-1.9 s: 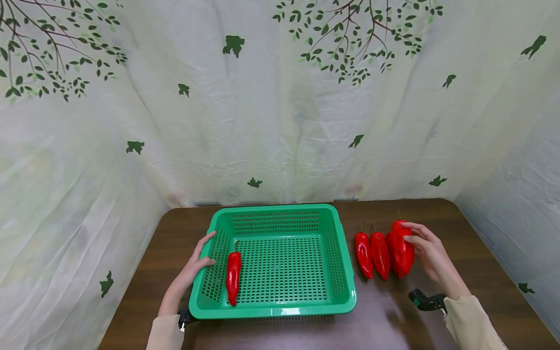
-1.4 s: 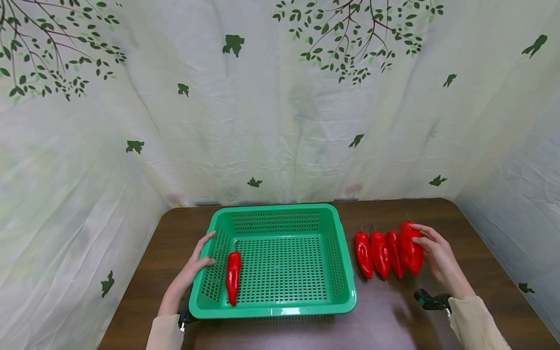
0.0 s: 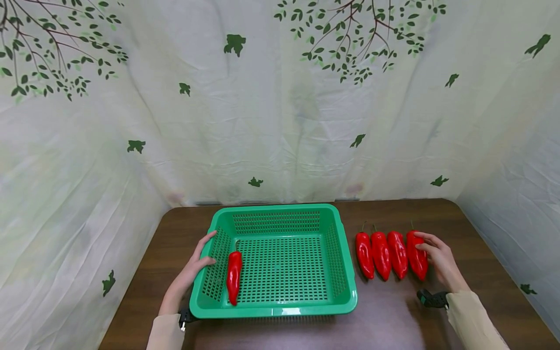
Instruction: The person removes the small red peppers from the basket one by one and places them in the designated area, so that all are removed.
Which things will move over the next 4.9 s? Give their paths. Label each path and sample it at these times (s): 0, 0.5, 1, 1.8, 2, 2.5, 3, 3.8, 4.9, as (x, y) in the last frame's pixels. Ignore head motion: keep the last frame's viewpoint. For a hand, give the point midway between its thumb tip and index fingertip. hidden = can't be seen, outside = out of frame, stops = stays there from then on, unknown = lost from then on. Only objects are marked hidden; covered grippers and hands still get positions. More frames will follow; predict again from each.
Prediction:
right hand: (406, 237) (406, 239) (405, 239) (408, 237) (410, 235) (404, 228) (389, 222) (364, 220) (327, 221)

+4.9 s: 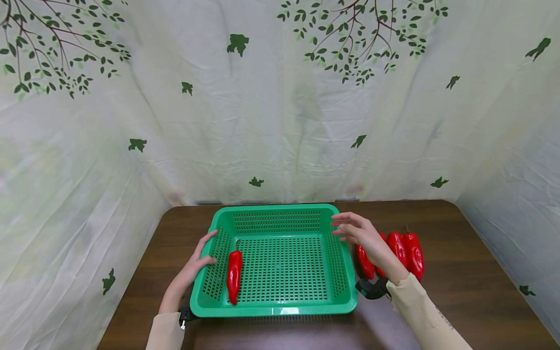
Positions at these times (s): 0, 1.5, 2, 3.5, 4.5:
right hand: (328, 221) (279, 230) (267, 233) (244, 244) (233, 254)

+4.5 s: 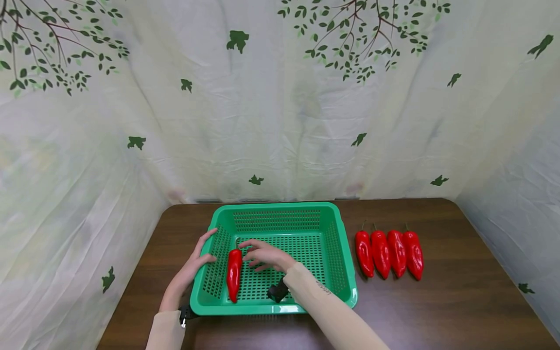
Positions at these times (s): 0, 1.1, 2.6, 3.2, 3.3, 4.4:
small red pepper: (234, 273) (233, 274) (251, 256) (259, 250) (260, 249) (277, 242)
right hand: (233, 253) (223, 264) (240, 244) (248, 238) (249, 237) (265, 227)

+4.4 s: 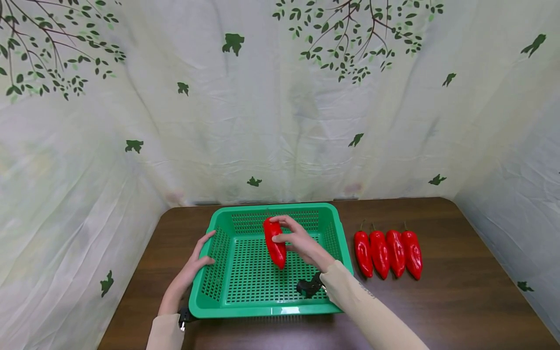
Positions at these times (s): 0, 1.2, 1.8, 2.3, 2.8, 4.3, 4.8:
small red pepper: (276, 243) (296, 239) (310, 239) (319, 238) (324, 238) (359, 242) (367, 242)
right hand: (263, 228) (285, 223) (299, 223) (308, 222) (313, 222) (349, 221) (357, 220)

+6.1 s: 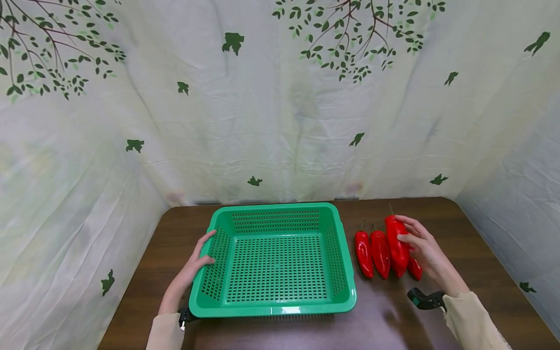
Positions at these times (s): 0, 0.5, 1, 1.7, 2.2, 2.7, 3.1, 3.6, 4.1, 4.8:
small red pepper: (397, 244) (405, 245) (413, 248) (426, 248) (431, 252) stops
right hand: (388, 224) (397, 225) (404, 229) (417, 229) (421, 233) (420, 237) (418, 240) (419, 240) (420, 240) (419, 235)

